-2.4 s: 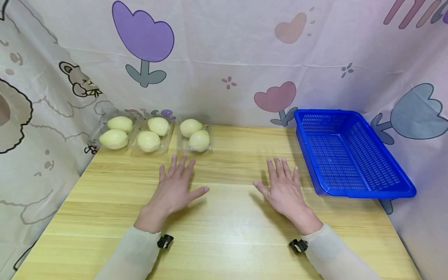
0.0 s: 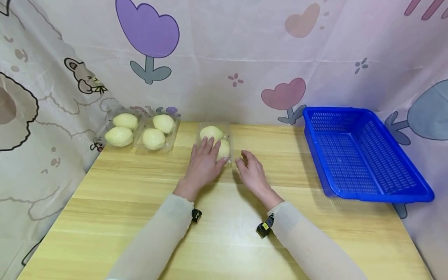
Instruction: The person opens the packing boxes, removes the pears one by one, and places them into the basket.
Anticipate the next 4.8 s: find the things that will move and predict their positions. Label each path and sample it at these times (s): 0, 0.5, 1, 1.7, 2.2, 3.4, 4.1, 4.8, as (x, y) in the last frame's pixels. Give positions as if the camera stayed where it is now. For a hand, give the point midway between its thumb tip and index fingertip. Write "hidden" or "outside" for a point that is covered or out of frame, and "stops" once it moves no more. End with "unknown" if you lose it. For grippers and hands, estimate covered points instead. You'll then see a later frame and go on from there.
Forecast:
clear plastic clamshell box: (214, 144) (228, 153) (236, 160) (237, 160) (233, 160) (236, 165) stops
pale yellow pear: (211, 135) (226, 143) (234, 149) (233, 148) (229, 151) (227, 157) (246, 163) (246, 160)
left hand: (219, 149) (229, 161) (233, 167) (230, 164) (231, 171) (222, 159) (224, 175) (225, 172)
right hand: (235, 155) (248, 152) (253, 154) (243, 162) (242, 160) (229, 186) (248, 167) (247, 169)

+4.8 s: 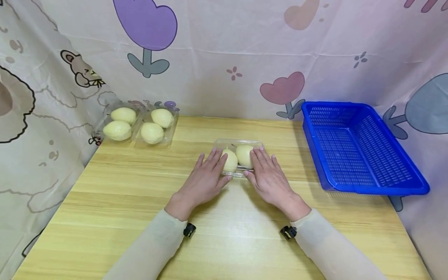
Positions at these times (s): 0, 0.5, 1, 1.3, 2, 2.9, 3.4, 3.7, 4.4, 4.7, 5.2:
left hand: (224, 165) (222, 168) (220, 168) (217, 168) (206, 171) (232, 175) (240, 176) stops

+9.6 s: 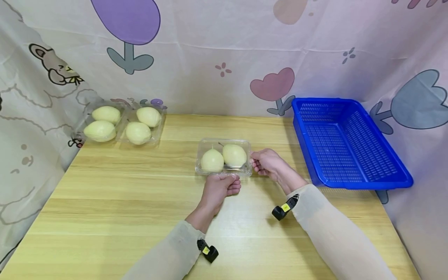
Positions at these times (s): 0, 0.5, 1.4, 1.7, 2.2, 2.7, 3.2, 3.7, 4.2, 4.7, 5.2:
right hand: (246, 158) (246, 158) (246, 159) (245, 159) (244, 156) (241, 147) (242, 138) (247, 130) (248, 125) (249, 126) (245, 130)

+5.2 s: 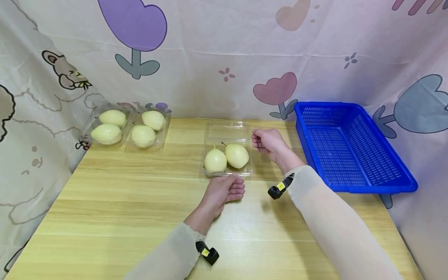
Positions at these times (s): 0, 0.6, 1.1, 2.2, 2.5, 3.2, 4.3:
left hand: (236, 181) (202, 152) (207, 159) stops
right hand: (248, 134) (244, 141) (237, 152) (236, 158) (237, 158) (235, 145) (230, 157)

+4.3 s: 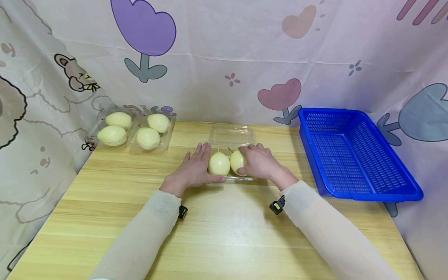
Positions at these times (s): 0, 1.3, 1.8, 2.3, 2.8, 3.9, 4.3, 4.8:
pale yellow pear: (239, 162) (240, 161) (240, 160) (240, 159) (242, 154) (331, 152) (346, 167) (337, 174)
right hand: (234, 161) (237, 160) (236, 161) (236, 162) (239, 158) (328, 152) (346, 165) (333, 174)

